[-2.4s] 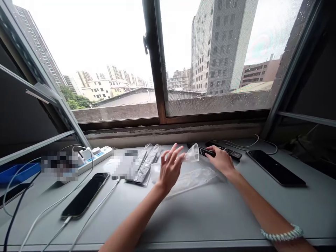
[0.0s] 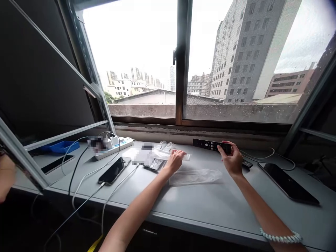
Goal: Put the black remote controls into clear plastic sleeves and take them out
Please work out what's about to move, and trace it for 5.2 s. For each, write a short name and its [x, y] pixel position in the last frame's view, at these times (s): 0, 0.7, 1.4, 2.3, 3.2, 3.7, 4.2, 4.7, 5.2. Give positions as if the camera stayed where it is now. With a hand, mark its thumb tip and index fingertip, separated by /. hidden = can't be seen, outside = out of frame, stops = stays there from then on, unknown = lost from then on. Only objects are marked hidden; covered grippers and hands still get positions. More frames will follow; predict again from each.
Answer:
black remote control: [212, 146] [218, 142] [217, 140] [212, 144] [210, 153] [205, 154] [194, 160] [200, 154] [199, 151]
clear plastic sleeve: [168, 155] [170, 155] [168, 155] [168, 155] [168, 155] [169, 158] [168, 157] [181, 155] [183, 152]
left hand: [180, 156]/[187, 155] [185, 158]/[188, 159] [184, 156]/[186, 155] [186, 155]/[188, 157] [190, 157]/[188, 153] [193, 162]/[189, 156] [196, 164]/[196, 156] [193, 162]/[189, 151] [190, 157]/[189, 146]
right hand: [220, 146]/[223, 143] [223, 142]/[231, 143] [223, 145]/[227, 137] [216, 147]/[222, 144] [222, 146]/[224, 144] [212, 149]/[217, 146] [201, 159]/[199, 154] [208, 155]/[205, 148] [217, 148]/[207, 143]

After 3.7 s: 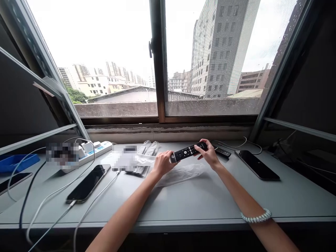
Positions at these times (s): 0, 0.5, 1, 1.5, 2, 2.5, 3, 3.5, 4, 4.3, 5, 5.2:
black remote control: [189, 152] [177, 159] [181, 154] [179, 151] [169, 156] [159, 156] [162, 155] [188, 146] stops
clear plastic sleeve: [153, 161] [151, 159] [163, 156] [164, 153] [167, 156] [162, 156] [164, 155] [191, 148] stops
black remote control: [218, 150] [218, 150] [218, 150] [218, 150] [218, 150] [218, 150] [218, 150] [218, 150] [214, 148] [217, 150] [212, 137] [202, 138]
clear plastic sleeve: [179, 174] [179, 174] [179, 174] [179, 174] [179, 174] [179, 174] [179, 174] [184, 171] [179, 168] [178, 167] [164, 152] [160, 149]
left hand: [178, 160]/[174, 155] [182, 162]/[181, 154] [178, 161]/[174, 150] [175, 156]/[174, 144] [183, 164]/[180, 148] [187, 167]/[185, 148] [187, 168]/[183, 147] [190, 181]/[190, 167] [191, 180]/[188, 172] [186, 173]/[187, 175] [167, 153]/[172, 150] [168, 150]/[171, 144]
right hand: [195, 145]/[200, 142] [185, 158]/[183, 152] [192, 152]/[189, 145] [199, 144]/[190, 140] [192, 153]/[187, 147] [186, 156]/[183, 150] [185, 152]/[183, 156] [197, 150]/[197, 147] [220, 151]/[221, 148] [216, 153]/[220, 148] [215, 142]/[217, 135] [209, 143]/[206, 136]

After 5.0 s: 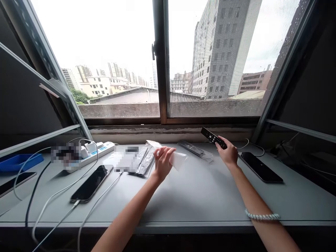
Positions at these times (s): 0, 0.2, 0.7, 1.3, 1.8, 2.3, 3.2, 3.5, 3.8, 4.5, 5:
black remote control: [214, 139] [205, 140] [199, 143] [197, 143] [196, 152] [192, 155] [186, 152] [198, 143] [198, 141] [201, 139] [198, 151]
clear plastic sleeve: [167, 153] [162, 150] [157, 157] [155, 163] [157, 160] [154, 167] [166, 155] [157, 155] [158, 159] [156, 163] [154, 165]
left hand: [170, 154]/[175, 151] [170, 151]/[173, 145] [168, 154]/[171, 155] [176, 162]/[177, 153] [176, 159]/[176, 154] [179, 162]/[177, 160] [176, 158]/[175, 151] [169, 155]/[167, 149] [169, 158]/[173, 151] [170, 158]/[173, 157] [171, 164]/[175, 158]
right hand: [218, 143]/[220, 137] [211, 144]/[209, 137] [209, 147]/[199, 146] [208, 146]/[200, 147] [209, 143]/[206, 142] [199, 147]/[198, 145] [196, 149]/[192, 145] [207, 142]/[208, 139] [203, 145]/[206, 141] [208, 142]/[209, 139] [210, 142]/[209, 142]

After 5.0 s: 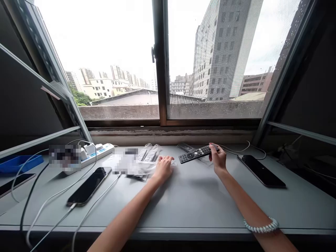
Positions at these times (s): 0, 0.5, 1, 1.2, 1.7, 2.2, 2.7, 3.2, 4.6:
black remote control: [197, 154] [197, 144] [200, 148] [198, 151] [191, 157] [176, 164] [186, 154] [183, 154] [169, 163]
clear plastic sleeve: [152, 167] [153, 165] [156, 163] [157, 163] [153, 168] [151, 168] [167, 158] [169, 158] [173, 161]
left hand: [170, 166]/[174, 160] [169, 161]/[171, 161] [173, 160]/[174, 155] [176, 162]/[176, 155] [180, 166]/[177, 162] [182, 167]/[178, 162] [178, 162]/[176, 154] [178, 162]/[177, 152] [180, 164]/[182, 151]
right hand: [210, 145]/[209, 145] [200, 149]/[205, 149] [213, 142]/[213, 141] [210, 143]/[209, 142] [205, 146]/[201, 148] [189, 164]/[185, 158] [201, 146]/[192, 147] [200, 149]/[193, 143] [200, 148]/[193, 150]

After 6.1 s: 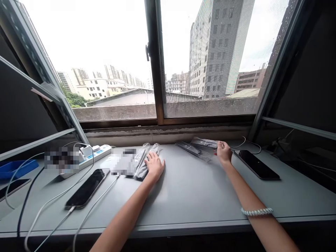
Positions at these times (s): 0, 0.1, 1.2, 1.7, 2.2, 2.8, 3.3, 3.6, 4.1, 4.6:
clear plastic sleeve: [209, 144] [211, 146] [209, 151] stops
black remote control: [145, 165] [146, 165] [169, 163] [170, 163] [170, 163] [170, 159] [172, 162] [170, 159] stops
clear plastic sleeve: [148, 162] [148, 163] [173, 160] [175, 160] [175, 162] [175, 157] stops
left hand: [162, 159]/[155, 153] [160, 159]/[156, 153] [178, 164]/[177, 153] [179, 166]/[180, 154] [177, 166]/[180, 154] [179, 161]/[180, 150] [181, 164]/[183, 154] [179, 162]/[182, 151] stops
right hand: [219, 142]/[216, 142] [219, 143]/[218, 142] [207, 145]/[205, 143] [197, 150]/[192, 155] [192, 155]/[188, 159] [192, 152]/[187, 153] [192, 154]/[189, 157] [192, 154]/[188, 156] [188, 160]/[188, 163] [188, 158]/[186, 156]

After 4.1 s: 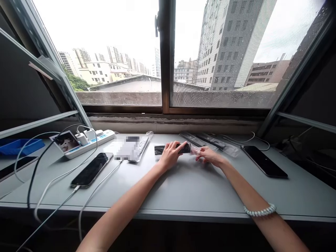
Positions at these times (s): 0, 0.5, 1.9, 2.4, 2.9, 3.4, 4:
black remote control: [173, 149] [173, 149] [216, 154] [203, 148] [204, 137] [204, 140] [197, 143]
clear plastic sleeve: [177, 149] [179, 148] [177, 154] [172, 155] [170, 155] [168, 141] [162, 152]
left hand: [181, 153]/[186, 142] [182, 152]/[187, 142] [179, 156]/[181, 145] [178, 157]/[179, 157] [179, 156]/[180, 150] [165, 144]/[175, 140] [174, 155]/[176, 154]
right hand: [192, 150]/[191, 154] [192, 148]/[189, 146] [221, 138]/[215, 139] [215, 139]/[214, 141] [218, 138]/[216, 139] [207, 137]/[210, 139] [200, 145]/[205, 142]

